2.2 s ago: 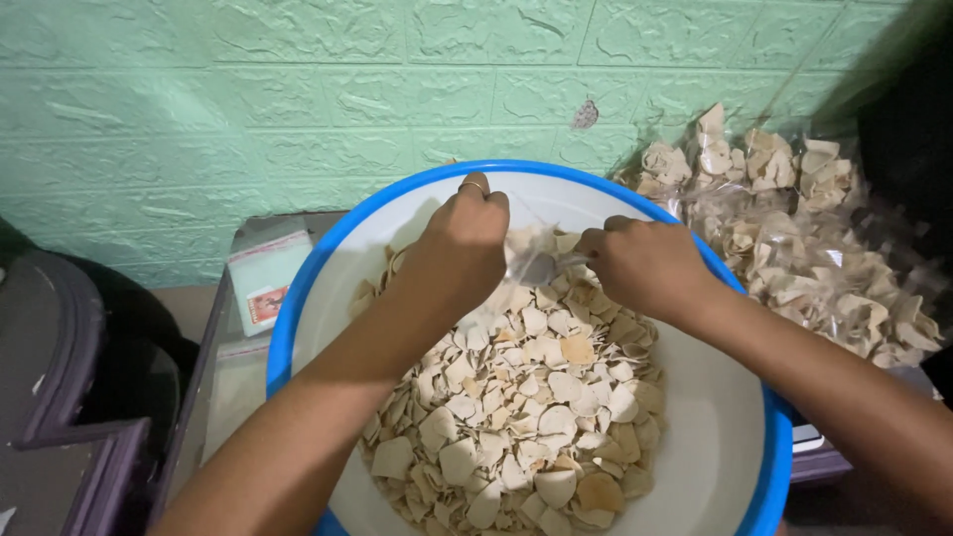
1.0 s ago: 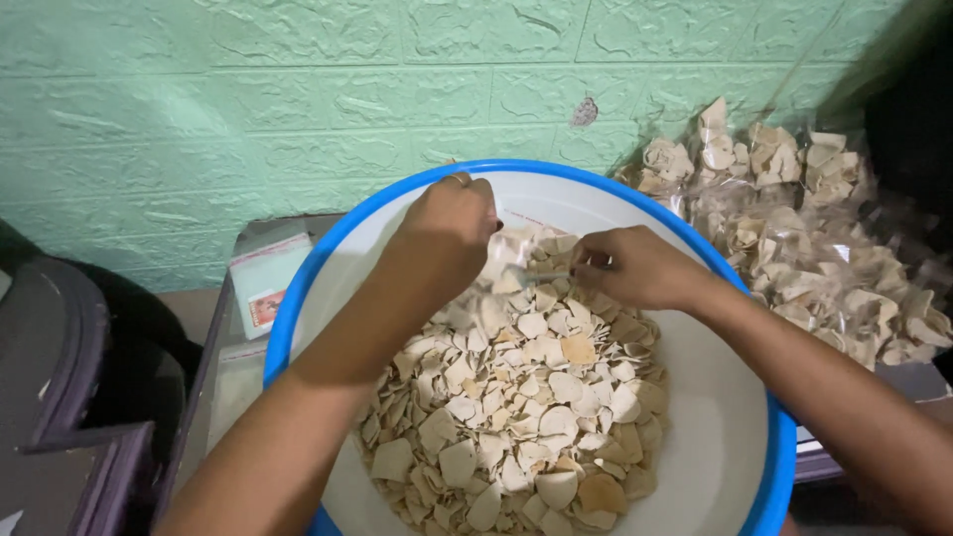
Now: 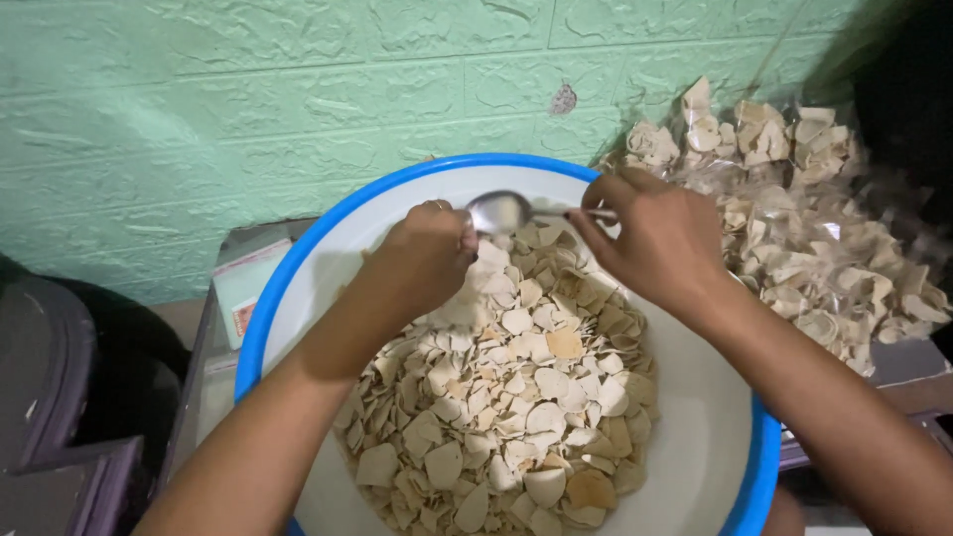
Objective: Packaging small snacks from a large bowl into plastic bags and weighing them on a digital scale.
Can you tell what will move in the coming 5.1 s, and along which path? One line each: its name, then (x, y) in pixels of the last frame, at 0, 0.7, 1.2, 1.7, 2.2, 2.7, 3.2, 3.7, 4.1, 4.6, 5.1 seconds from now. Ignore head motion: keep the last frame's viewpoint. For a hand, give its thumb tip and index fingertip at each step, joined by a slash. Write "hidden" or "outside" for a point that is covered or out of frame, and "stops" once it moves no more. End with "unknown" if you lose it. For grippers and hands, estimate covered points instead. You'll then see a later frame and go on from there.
metal spoon: (542, 211) (543, 282) (528, 318) (524, 334) (529, 331) (552, 306) (575, 242) (554, 257) (570, 209) (551, 273) (506, 312)
clear plastic snack bag: (476, 283) (479, 234) (489, 240) (496, 255) (496, 258) (480, 264) (470, 296) (504, 312) (502, 285) (482, 243) (486, 243)
left hand: (468, 252)/(456, 252) (464, 209)/(463, 206) (479, 215)/(477, 209) (492, 226)/(486, 225) (492, 226)/(485, 225) (471, 234)/(471, 239) (469, 275)/(467, 279) (515, 298)/(509, 297) (501, 263)/(500, 263) (475, 219)/(473, 214) (483, 221)/(480, 217)
right hand: (576, 217)/(593, 209) (573, 277)/(577, 272) (561, 304)/(556, 302) (547, 325)/(547, 319) (545, 322)/(552, 316) (565, 257)/(588, 268) (610, 204)/(644, 229) (587, 208)/(616, 224) (616, 180)/(647, 199) (571, 270)/(595, 255) (547, 312)/(547, 306)

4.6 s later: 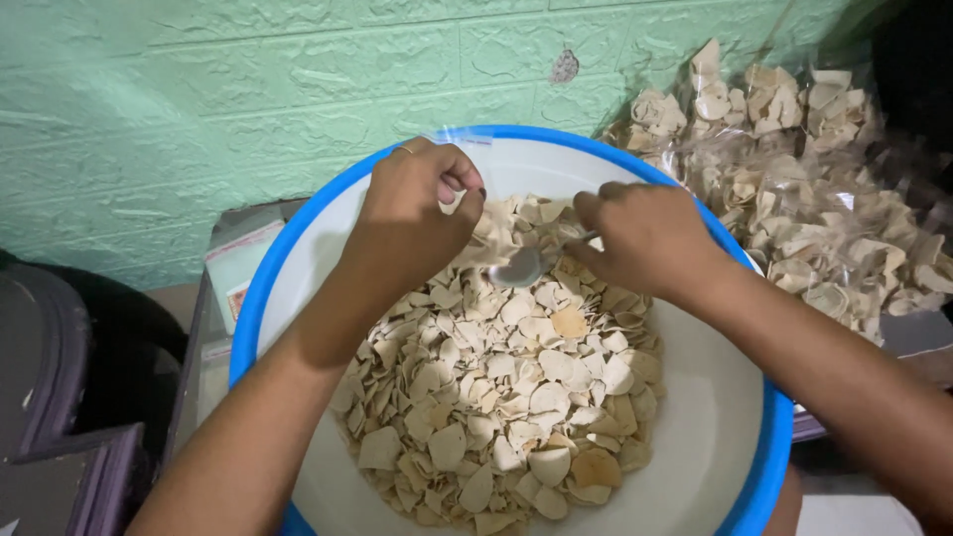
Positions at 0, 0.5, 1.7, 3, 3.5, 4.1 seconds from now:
metal spoon: (554, 253) (507, 295) (517, 270) (552, 203) (580, 174) (565, 245)
clear plastic snack bag: (481, 223) (485, 224) (481, 218) (501, 279) (500, 264) (456, 220)
left hand: (473, 198)/(471, 193) (481, 199)/(478, 196) (476, 192)/(471, 187) (506, 261)/(505, 263) (495, 249)/(493, 245) (440, 187)/(441, 186)
right hand: (574, 250)/(600, 233) (550, 294)/(550, 288) (538, 263)/(546, 253) (584, 161)/(626, 178) (619, 146)/(661, 165) (595, 236)/(615, 223)

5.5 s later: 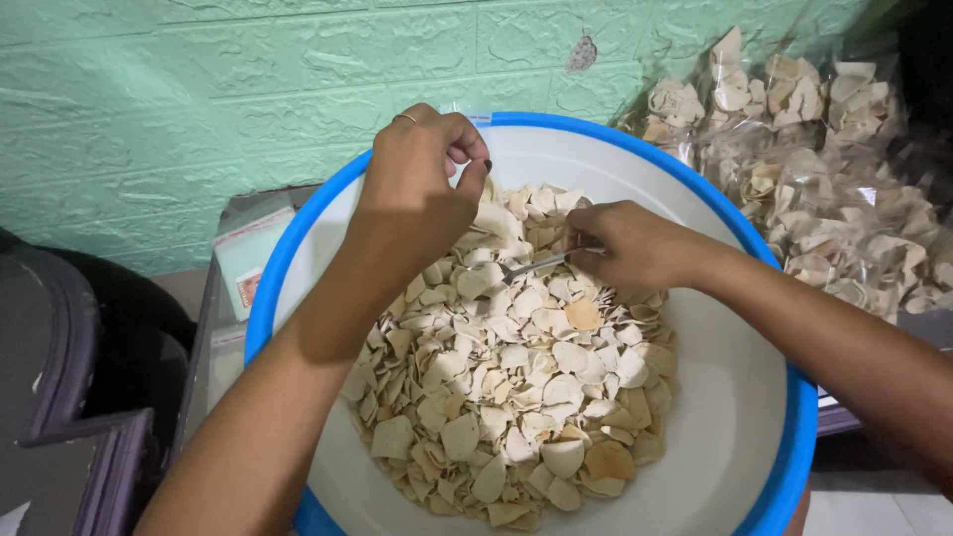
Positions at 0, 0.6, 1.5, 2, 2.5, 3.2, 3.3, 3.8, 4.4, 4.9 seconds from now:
metal spoon: (533, 266) (568, 256) (575, 176) (572, 213) (563, 176) (579, 165) (585, 180) (547, 244) (545, 240) (563, 224)
clear plastic snack bag: (485, 201) (482, 227) (509, 265) (500, 262) (498, 259) (470, 213) (468, 204) (473, 181) stops
left hand: (474, 166)/(477, 165) (472, 196)/(476, 196) (517, 253)/(511, 250) (502, 250)/(504, 248) (497, 245)/(500, 247) (459, 187)/(471, 189) (457, 178)/(465, 178) (466, 148)/(464, 143) (464, 144)/(465, 139) (459, 138)/(460, 135)
right hand: (574, 261)/(575, 253) (602, 205)/(619, 219) (626, 175)/(649, 179) (609, 208)/(630, 203) (608, 175)/(630, 167) (625, 149)/(655, 154) (622, 170)/(651, 172) (595, 244)/(596, 234) (590, 239)/(592, 229) (605, 223)/(605, 224)

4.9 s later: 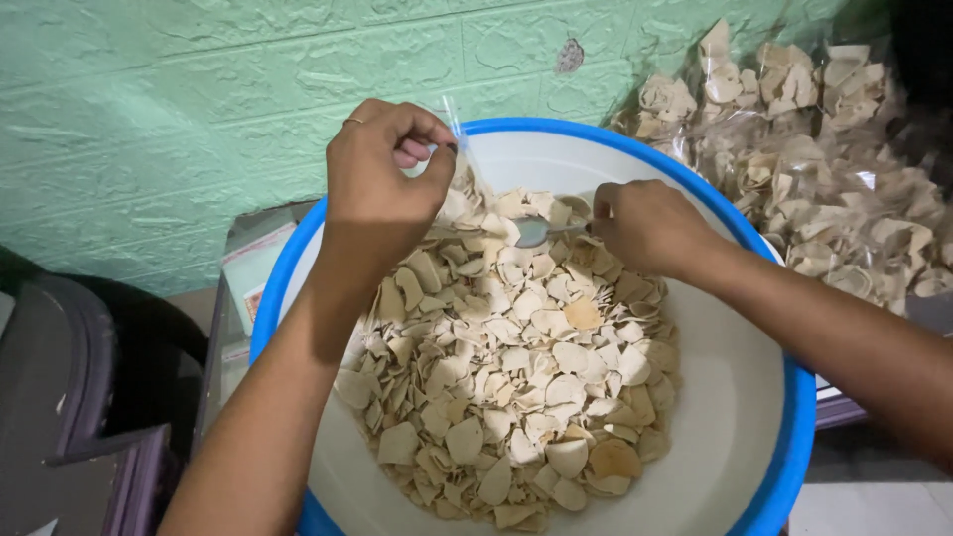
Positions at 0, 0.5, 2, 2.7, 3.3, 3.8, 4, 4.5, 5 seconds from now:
metal spoon: (558, 228) (538, 247) (584, 192) (551, 113) (504, 170) (561, 161) (665, 106) (653, 95) (538, 158)
clear plastic snack bag: (462, 186) (462, 191) (498, 253) (507, 235) (515, 206) (527, 200) (506, 186) (500, 178) (527, 193)
left hand: (446, 151)/(446, 147) (451, 158)/(451, 154) (499, 237)/(504, 231) (507, 226)/(505, 218) (527, 254)/(490, 174) (536, 267)/(505, 201) (526, 247)/(479, 174) (514, 238)/(488, 182) (562, 255)/(533, 160)
right hand: (600, 224)/(602, 226) (574, 244)/(576, 244) (629, 150)/(654, 165) (578, 167)/(603, 149) (544, 219)/(551, 206) (582, 173)/(570, 151) (639, 118)/(597, 130) (617, 162)/(589, 150) (544, 206)/(540, 181)

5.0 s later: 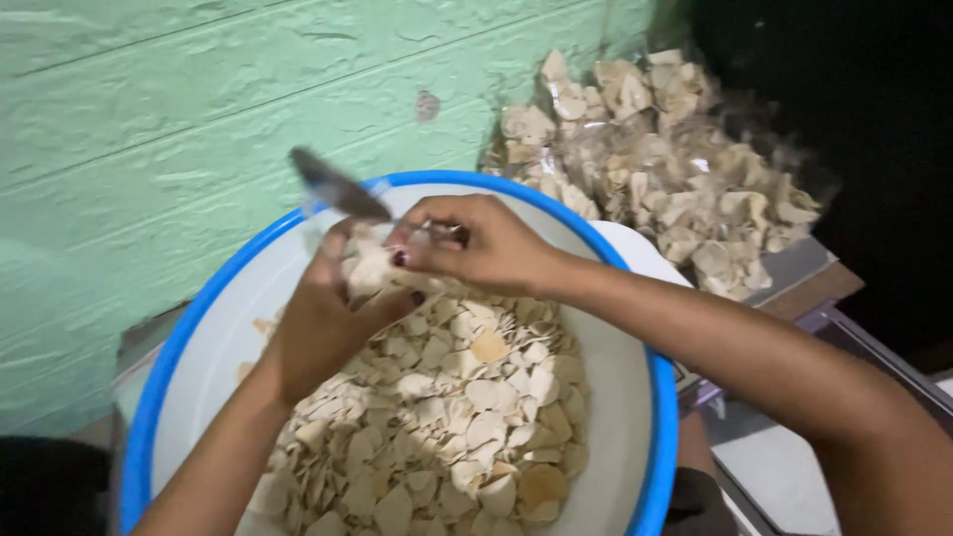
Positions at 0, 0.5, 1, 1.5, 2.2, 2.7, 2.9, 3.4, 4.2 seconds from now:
metal spoon: (384, 217) (662, 32) (614, 160) (599, 181) (623, 156) (624, 164) (610, 181) (613, 160) (568, 79)
clear plastic snack bag: (375, 256) (550, 104) (608, 253) (611, 262) (611, 260) (611, 260) (609, 265) (588, 217) (541, 140)
left hand: (428, 303)/(388, 217) (347, 290)/(339, 227) (326, 297)/(326, 252) (339, 333)/(337, 271) (338, 359)/(348, 299) (339, 359)/(349, 302) (340, 362)/(348, 311) (335, 367)/(341, 337) (331, 373)/(343, 327)
right hand: (401, 261)/(394, 238) (576, 96)/(572, 99) (610, 228)/(620, 242) (612, 225)/(614, 235) (629, 198)/(628, 211) (626, 209)/(630, 220) (610, 228)/(625, 246) (623, 201)/(613, 213) (572, 115)/(568, 121)

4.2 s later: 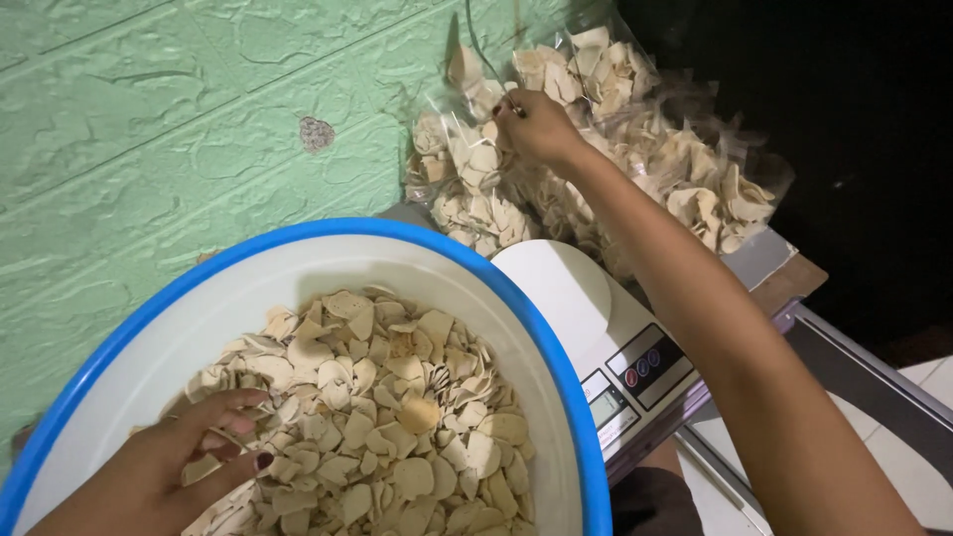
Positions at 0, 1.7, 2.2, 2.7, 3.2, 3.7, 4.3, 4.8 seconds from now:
metal spoon: (491, 71) (433, 532) (435, 531) (446, 526) (450, 526) (437, 413) (315, 419) (347, 528)
clear plastic snack bag: hidden hidden hidden hidden (250, 406) (307, 436) (328, 461) (307, 432)
right hand: (503, 113)/(499, 121) (452, 477)/(459, 460) (458, 469)/(455, 453) (470, 465)/(467, 450) (475, 468)/(472, 456) (490, 430)/(478, 422) (370, 422)/(371, 424) (396, 464)/(368, 458)

